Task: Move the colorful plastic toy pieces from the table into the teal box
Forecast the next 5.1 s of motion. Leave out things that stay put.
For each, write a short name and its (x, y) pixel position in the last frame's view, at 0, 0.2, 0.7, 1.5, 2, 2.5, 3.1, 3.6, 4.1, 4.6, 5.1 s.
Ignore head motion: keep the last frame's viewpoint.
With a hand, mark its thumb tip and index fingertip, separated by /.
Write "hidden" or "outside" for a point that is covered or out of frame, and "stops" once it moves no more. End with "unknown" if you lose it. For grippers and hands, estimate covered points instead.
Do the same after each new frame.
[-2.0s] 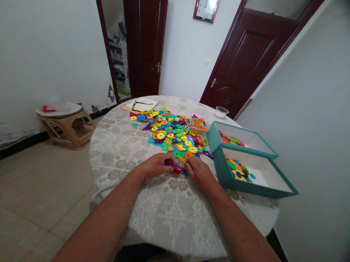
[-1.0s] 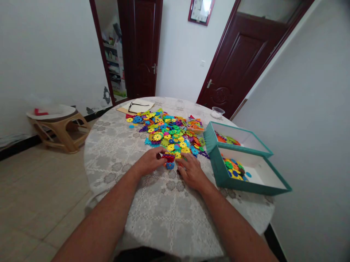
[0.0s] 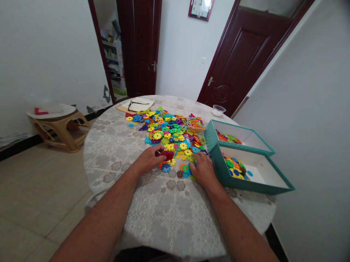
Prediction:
bunch of red and purple toy pieces: (167, 155) (169, 158) (171, 163) (173, 163) (208, 142) hidden hidden hidden hidden hidden hidden
bunch of green, yellow and blue toy gears: hidden hidden hidden hidden (185, 171) (185, 171) (181, 168) (177, 159) stops
left hand: (167, 158)/(166, 155) (168, 161)/(169, 157) (172, 165)/(173, 163) (171, 165)/(174, 160) (168, 161)/(167, 158) (165, 167)/(165, 162) (169, 172)/(168, 163) (167, 164)/(172, 156) (170, 165)/(177, 152) (173, 166)/(178, 154) (175, 167)/(177, 158)
right hand: (191, 162)/(191, 156) (192, 161)/(192, 156) (196, 155)/(195, 160) (176, 169)/(174, 160) (211, 146)/(210, 140) (228, 132)/(229, 128) (189, 172)/(188, 167) (189, 157)/(188, 161) (178, 163)/(176, 161) (183, 160)/(182, 160) (178, 163)/(178, 158)

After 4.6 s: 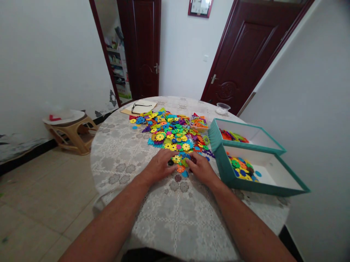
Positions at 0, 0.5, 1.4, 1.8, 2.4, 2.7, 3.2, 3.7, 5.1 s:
bunch of green, yellow and blue toy gears: (180, 161) (180, 162) (179, 160) (228, 145) hidden hidden hidden hidden hidden
bunch of blue and yellow toy gears: hidden hidden hidden (206, 166) (206, 166) (206, 166) (206, 166) (187, 164) (183, 165)
left hand: (176, 167)/(180, 155) (179, 168)/(180, 159) (177, 165)/(183, 151) (181, 177)/(183, 161) (178, 164)/(178, 162) (184, 179)/(183, 159) (177, 163)/(178, 154) (174, 164)/(174, 159) (173, 165)/(171, 161)
right hand: (187, 161)/(185, 160) (182, 164)/(181, 159) (180, 164)/(179, 163) (225, 148)/(225, 145) (198, 158)/(202, 152) (187, 161)/(189, 154) (197, 160)/(193, 156) (189, 167)/(189, 166) (187, 165)/(184, 166)

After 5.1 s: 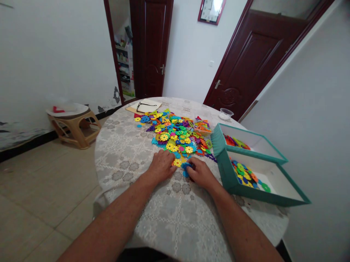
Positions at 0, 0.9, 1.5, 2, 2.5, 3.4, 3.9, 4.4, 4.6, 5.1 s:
bunch of blue and yellow toy gears: (186, 167) (183, 165) (193, 160) (216, 164) (239, 167) hidden hidden hidden hidden hidden
left hand: (175, 166)/(174, 162) (179, 161)/(179, 156) (174, 162)/(177, 159) (177, 175)/(179, 169) (185, 179)/(184, 173) (175, 171)/(178, 166) (172, 171)/(171, 169) (172, 170)/(170, 169) (171, 170)/(170, 169) (174, 171)/(173, 169)
right hand: (189, 167)/(187, 167) (184, 168)/(182, 161) (195, 162)/(193, 153) (239, 156)/(241, 148) (192, 174)/(192, 171) (188, 177)/(185, 174) (186, 178)/(180, 171) (185, 178)/(184, 175) (185, 176)/(182, 174) (183, 176)/(179, 171)

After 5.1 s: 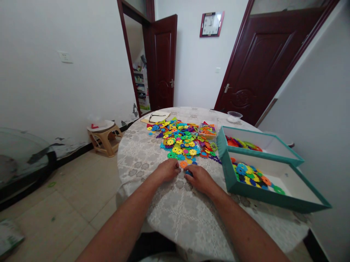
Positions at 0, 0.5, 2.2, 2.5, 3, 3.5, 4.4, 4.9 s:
orange toy gear: (184, 164) (184, 164) (184, 164) (184, 164) (184, 164) (184, 164) (184, 164) (188, 174)
right hand: (186, 175)/(183, 171) (186, 174)/(182, 169) (180, 172)/(179, 162) (181, 173)/(180, 165) (197, 163)/(194, 165) (195, 181)/(197, 178) (194, 174)/(192, 171) (192, 177)/(191, 175)

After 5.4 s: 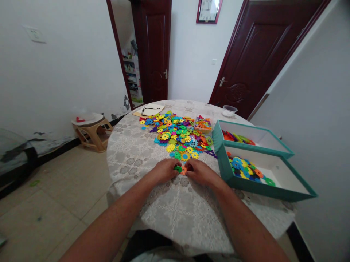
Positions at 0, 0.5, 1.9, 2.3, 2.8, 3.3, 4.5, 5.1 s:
stack of toy gears with yellow top: hidden hidden hidden hidden hidden (186, 157) (191, 164) (192, 166)
left hand: (176, 173)/(181, 167) (181, 172)/(182, 169) (176, 160)/(175, 148) (178, 163)/(177, 153) (173, 156)/(175, 155) (171, 152)/(170, 156) (171, 159)/(173, 151) (170, 160)/(173, 157)
right hand: (187, 173)/(186, 169) (189, 174)/(186, 169) (221, 147)/(219, 145) (186, 164)/(183, 161) (187, 165)/(186, 162) (186, 162)/(184, 160) (188, 154)/(185, 158) (190, 153)/(186, 158)

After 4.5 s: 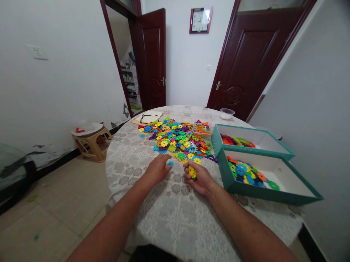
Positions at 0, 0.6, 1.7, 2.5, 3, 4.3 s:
stack of toy gears with yellow top: (192, 172) (192, 174) (234, 155) hidden hidden hidden
left hand: (171, 167)/(173, 158) (171, 168)/(173, 165) (178, 163)/(181, 157) (180, 161)/(182, 154) (180, 164)/(180, 159) (189, 166)/(188, 150)
right hand: (188, 161)/(186, 165) (190, 160)/(186, 165) (230, 152)/(225, 149) (208, 158)/(202, 157) (202, 161)/(197, 160) (194, 169)/(186, 157)

